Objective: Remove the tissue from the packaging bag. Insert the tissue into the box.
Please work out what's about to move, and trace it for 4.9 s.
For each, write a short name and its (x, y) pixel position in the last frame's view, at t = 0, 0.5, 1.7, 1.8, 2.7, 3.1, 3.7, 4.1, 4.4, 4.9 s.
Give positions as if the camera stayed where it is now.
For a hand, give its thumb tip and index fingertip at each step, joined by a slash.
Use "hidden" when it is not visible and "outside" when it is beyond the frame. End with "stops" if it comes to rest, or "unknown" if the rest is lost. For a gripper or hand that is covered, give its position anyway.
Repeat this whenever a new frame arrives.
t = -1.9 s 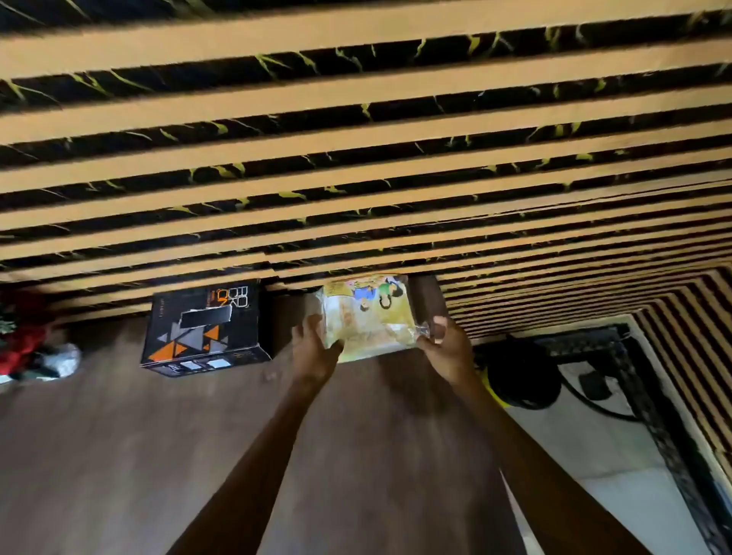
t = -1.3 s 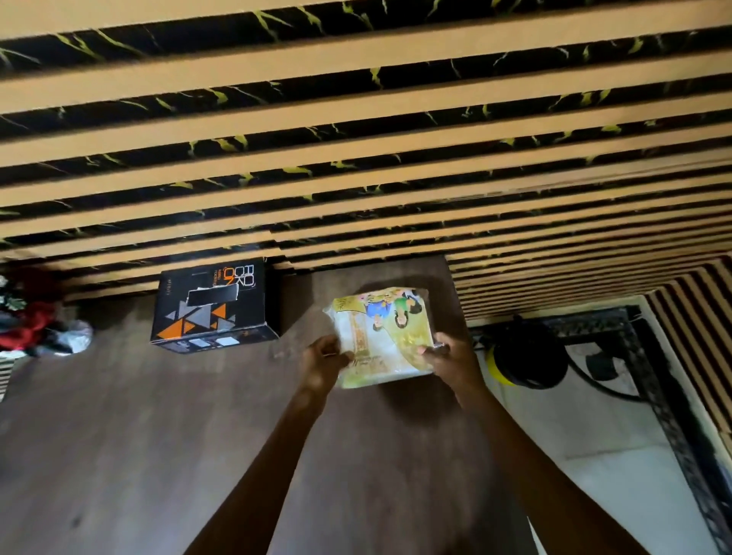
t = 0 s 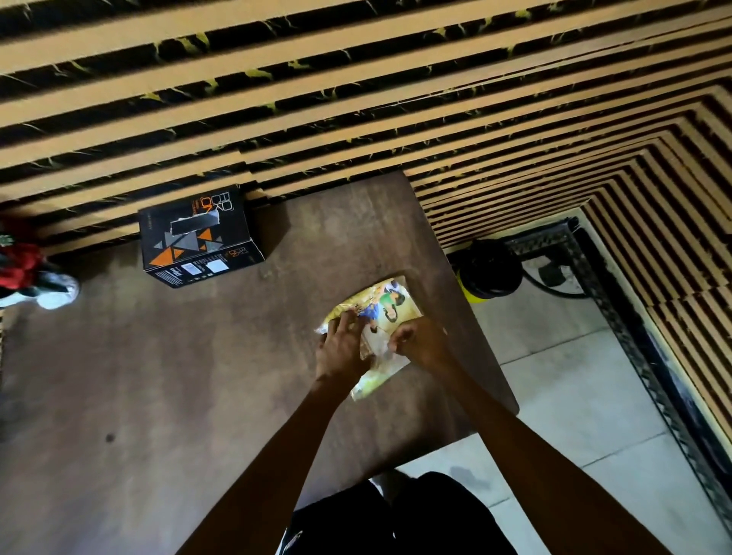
clear and yellow plastic packaging bag: (375, 326) (388, 326) (394, 321) (394, 322) (395, 336) (373, 333) (368, 296) (386, 292) (382, 289) (380, 291)
stack of white tissues with orange border: (379, 338) (385, 333) (392, 327) (392, 328) (384, 340) (403, 343) (425, 352) (417, 367) stops
left hand: (375, 359)/(366, 319) (396, 380)/(398, 379) (420, 367)/(420, 368) (417, 370)/(420, 370) (344, 310)/(337, 317) (323, 304)/(322, 328) (330, 312)/(327, 312) (337, 297)/(336, 310) (326, 306)/(319, 306) (161, 253)/(159, 250)
right hand: (390, 350)/(392, 351) (433, 360)/(427, 360) (417, 347)/(424, 351) (416, 346)/(422, 351) unknown

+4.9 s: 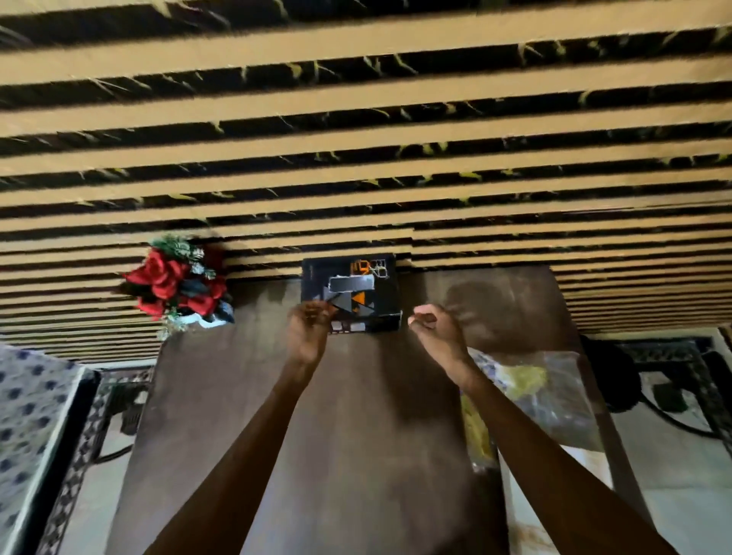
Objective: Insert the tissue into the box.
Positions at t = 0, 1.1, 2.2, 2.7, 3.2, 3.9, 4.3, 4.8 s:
stack of white tissues with orange border: (566, 492) (566, 492) (566, 492) (566, 492) (566, 492) (555, 507) (546, 509) (531, 479)
black cardboard box with orange triangles: (351, 293) (354, 496) (349, 482) (351, 479) (339, 475) (337, 477) (330, 479) (330, 482)
left hand: (327, 313)/(325, 309) (316, 543)/(296, 507) (396, 546)/(375, 446) (395, 545)/(375, 446) (405, 509)/(408, 482) (417, 552)/(413, 452) outside/(413, 448) (427, 551)/(417, 447)
right hand: (410, 322)/(413, 316) (415, 540)/(417, 520) (417, 488)/(416, 476) (449, 490)/(450, 470) (444, 497)/(456, 470) (551, 497)/(563, 483) (564, 493)/(565, 470) (550, 496)/(577, 491)

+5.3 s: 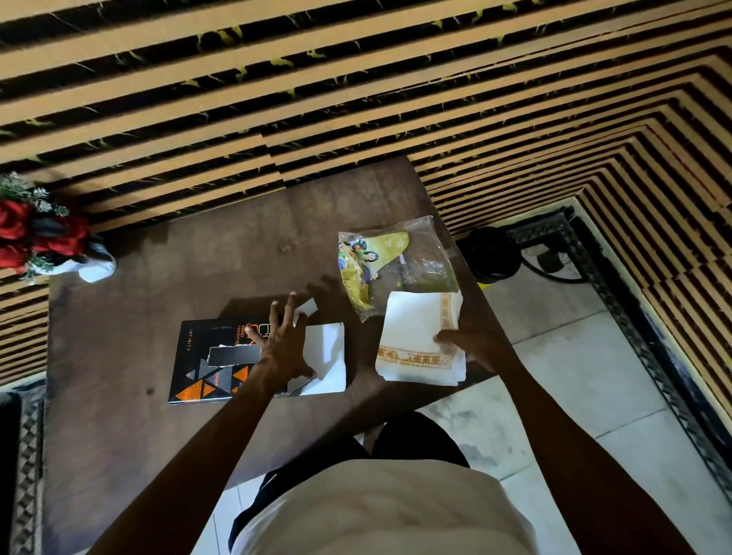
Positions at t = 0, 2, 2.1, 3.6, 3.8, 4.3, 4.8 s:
stack of white tissues with orange border: (420, 336) hidden (327, 350) (304, 353) (306, 352) (295, 355) (293, 346)
left hand: (319, 378)/(304, 313) (298, 366)/(293, 369) (299, 372)/(292, 374) (270, 397)/(283, 312) stops

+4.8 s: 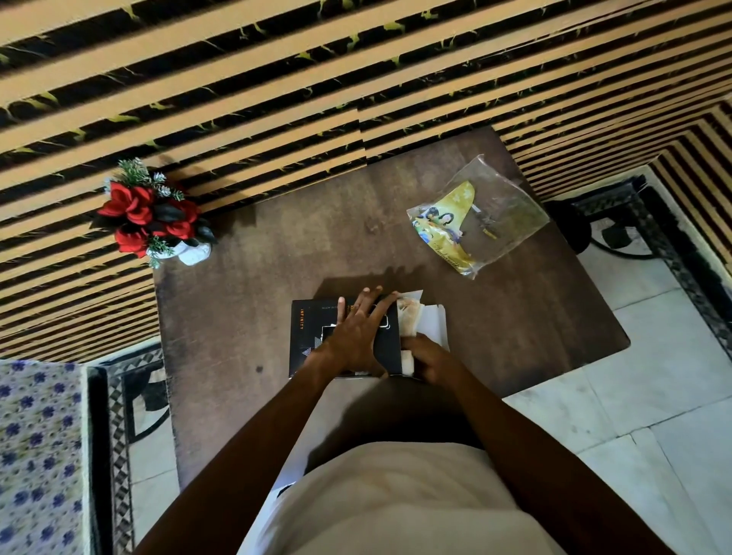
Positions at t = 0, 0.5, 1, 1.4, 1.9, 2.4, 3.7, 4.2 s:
stack of white tissues with orange border: (407, 327) (406, 327) (402, 311) (402, 334) (354, 333) (347, 335) hidden hidden
black cardboard box with orange triangles: (344, 336) (345, 337) (345, 339) (345, 338) (359, 336) stops
left hand: (393, 373)/(393, 291) (391, 373)/(392, 291) (390, 374)/(390, 292) (389, 374)/(386, 292) (355, 377)/(317, 298) (347, 378)/(311, 300) (345, 376)/(315, 297) (366, 381)/(336, 297)
right hand: (391, 342)/(389, 339) (387, 336)/(390, 330) (390, 309)/(403, 309) (395, 318)/(402, 314) (398, 317)/(402, 309) (401, 326)/(405, 322) (369, 332)/(357, 332) (414, 379)/(402, 367)

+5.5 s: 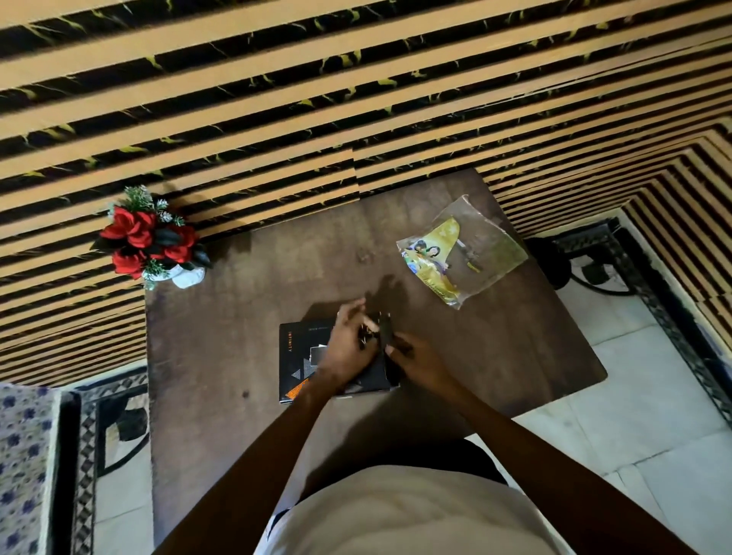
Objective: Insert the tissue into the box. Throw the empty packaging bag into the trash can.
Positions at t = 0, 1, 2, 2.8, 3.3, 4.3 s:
clear and yellow plastic packaging bag: (461, 252) (461, 252) (461, 252) (471, 247) (553, 241) (545, 258)
stack of white tissues with orange border: hidden (328, 350) (308, 209) (315, 209) (315, 209) hidden
black cardboard box with orange triangles: (337, 357) (324, 356) (309, 218) (317, 220) (317, 220) hidden
left hand: (376, 341)/(375, 330) (293, 353)/(276, 350) (290, 225)/(268, 214) (485, 264)/(448, 264) (573, 241)/(568, 212) (546, 250)/(537, 247)
right hand: (387, 348)/(387, 336) (353, 355)/(361, 334) (327, 220)/(339, 206) (469, 250)/(477, 239) (578, 227)/(567, 214) (553, 254)/(554, 251)

